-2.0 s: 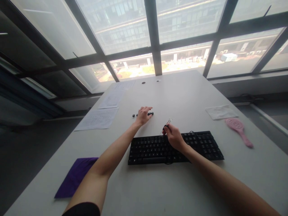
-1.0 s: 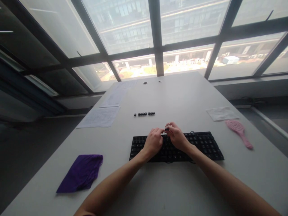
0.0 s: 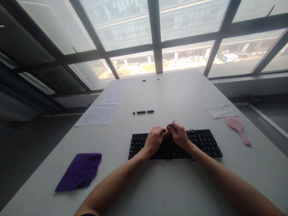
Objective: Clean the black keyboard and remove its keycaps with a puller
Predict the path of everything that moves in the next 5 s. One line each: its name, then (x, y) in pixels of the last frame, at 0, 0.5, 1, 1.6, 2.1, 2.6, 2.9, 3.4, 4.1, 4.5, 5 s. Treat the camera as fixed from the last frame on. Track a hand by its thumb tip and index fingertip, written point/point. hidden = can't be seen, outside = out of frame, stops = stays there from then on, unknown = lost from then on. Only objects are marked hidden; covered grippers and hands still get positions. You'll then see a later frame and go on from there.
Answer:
wire keycap puller: (170, 125) (172, 123) (172, 122) (172, 123) (172, 123) (174, 122) (177, 119) (173, 122) (170, 129) (174, 127) (176, 125)
black keycap: hidden (166, 131) (157, 115) (156, 110) stops
left hand: (166, 133)/(167, 132) (165, 134)/(168, 131) (158, 118)/(158, 116) (156, 112)/(157, 109) (156, 112)/(157, 108) (155, 112)/(156, 107) (161, 121)/(164, 117) (165, 130)/(170, 130) (170, 136)/(171, 134) (171, 134)/(172, 134) (172, 133)/(173, 132)
right hand: (169, 127)/(168, 130) (170, 125)/(169, 129) (170, 124)/(169, 128) (169, 125)/(169, 129) (169, 125)/(169, 129) (172, 122)/(170, 127) (176, 119)/(174, 122) (172, 124)/(172, 127) (170, 130)/(171, 135) (173, 128)/(173, 133) (175, 127)/(174, 131)

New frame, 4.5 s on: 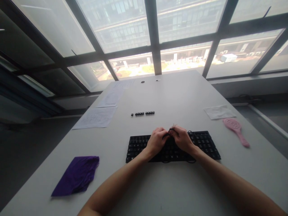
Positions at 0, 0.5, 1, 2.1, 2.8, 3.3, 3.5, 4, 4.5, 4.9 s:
wire keycap puller: (171, 129) (174, 127) (174, 126) (176, 124) (175, 124) (175, 124) (177, 123) (176, 125) (171, 130) (175, 127)
black keycap: hidden (170, 132) (167, 133) (159, 114) (157, 111) stops
left hand: (169, 136)/(170, 136) (170, 135)/(171, 134) (168, 135)/(169, 131) (159, 116)/(161, 114) (157, 113)/(159, 110) (157, 113)/(159, 110) (156, 113)/(158, 108) (165, 131)/(170, 129) (171, 137)/(172, 136) (173, 135)/(174, 134)
right hand: (170, 130)/(171, 135) (172, 129)/(172, 133) (173, 128)/(171, 132) (173, 127)/(172, 131) (173, 127)/(172, 131) (173, 127)/(172, 132) (175, 125)/(173, 129) (175, 126)/(173, 129) (171, 132)/(171, 136) (175, 128)/(175, 133)

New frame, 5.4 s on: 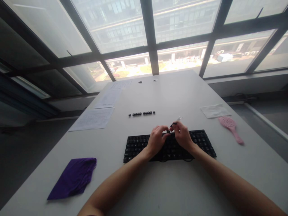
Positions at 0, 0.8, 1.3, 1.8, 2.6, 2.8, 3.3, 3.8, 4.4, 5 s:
black keycap: (168, 131) (157, 110) stops
black keycap: hidden hidden hidden hidden hidden hidden hidden hidden (173, 130) (163, 115)
left hand: (169, 134)/(170, 130) (158, 112)/(158, 110) (157, 113)/(158, 110) (156, 113)/(158, 110) (153, 111)/(155, 108) (159, 119)/(161, 116) (167, 132)/(172, 131) (174, 135)/(174, 134) (173, 134)/(175, 128) (164, 118)/(165, 115)

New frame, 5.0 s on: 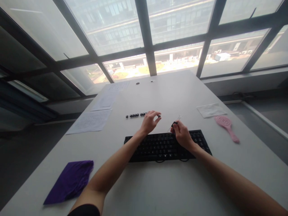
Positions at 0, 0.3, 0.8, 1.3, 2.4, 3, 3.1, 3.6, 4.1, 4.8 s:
wire keycap puller: (175, 123) (175, 123) (175, 123) (175, 123) (179, 122) (171, 130) (173, 129) (178, 124) (180, 121) (179, 121)
black keycap: (159, 116) (157, 111) stops
black keycap: hidden hidden hidden hidden hidden hidden hidden (174, 131) (173, 131) (158, 111)
left hand: (161, 119)/(161, 116) (157, 113)/(158, 112) (157, 114)/(158, 111) (155, 114)/(158, 109) (167, 134)/(172, 131) (172, 136)/(172, 134) (173, 136)/(173, 134) (174, 133)/(175, 130) (172, 131)/(174, 128) (158, 113)/(160, 108)
right hand: (173, 124)/(173, 128) (173, 125)/(173, 128) (173, 125)/(172, 128) (173, 125)/(172, 129) (177, 123)/(175, 126) (172, 131)/(173, 136) (172, 130)/(173, 135) (176, 125)/(176, 129) (178, 122)/(177, 127) (178, 121)/(177, 127)

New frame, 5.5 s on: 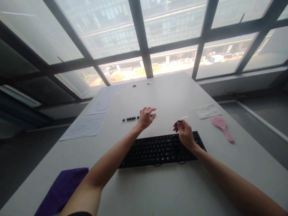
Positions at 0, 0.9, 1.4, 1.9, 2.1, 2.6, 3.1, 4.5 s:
wire keycap puller: (179, 122) (175, 131) (179, 126) (181, 125) (181, 124) (182, 124) (181, 123) (177, 127)
black keycap: hidden hidden (174, 133) (175, 134) (170, 127) (161, 113) stops
left hand: (155, 115)/(157, 111) (174, 138)/(176, 135) (176, 136)/(177, 133) (176, 137)/(178, 132) (176, 137)/(179, 134) (161, 114)/(162, 113) (159, 116)/(160, 112) (169, 129)/(175, 127)
right hand: (177, 122)/(176, 125) (175, 132)/(174, 137) (178, 128)/(178, 132) (179, 126)/(179, 130) (180, 125)/(180, 129) (180, 125)/(179, 129) (180, 125)/(179, 129) (178, 129)/(176, 133)

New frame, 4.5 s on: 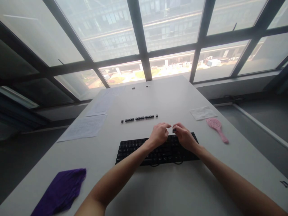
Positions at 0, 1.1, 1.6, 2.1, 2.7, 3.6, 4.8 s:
wire keycap puller: (174, 128) (181, 125) stops
black keycap: hidden (175, 132) (177, 133) (168, 123) (160, 114) stops
left hand: (167, 130)/(172, 128) (176, 136)/(177, 129) (176, 134)/(173, 126) (178, 136)/(180, 135) (162, 116)/(162, 115) (160, 116)/(160, 112) (145, 118)/(148, 112)
right hand: (175, 130)/(173, 133) (180, 127)/(178, 129) (180, 127)/(179, 129) (181, 126)/(181, 129) (180, 126)/(179, 130) (179, 126)/(179, 130) (181, 125)/(179, 128)

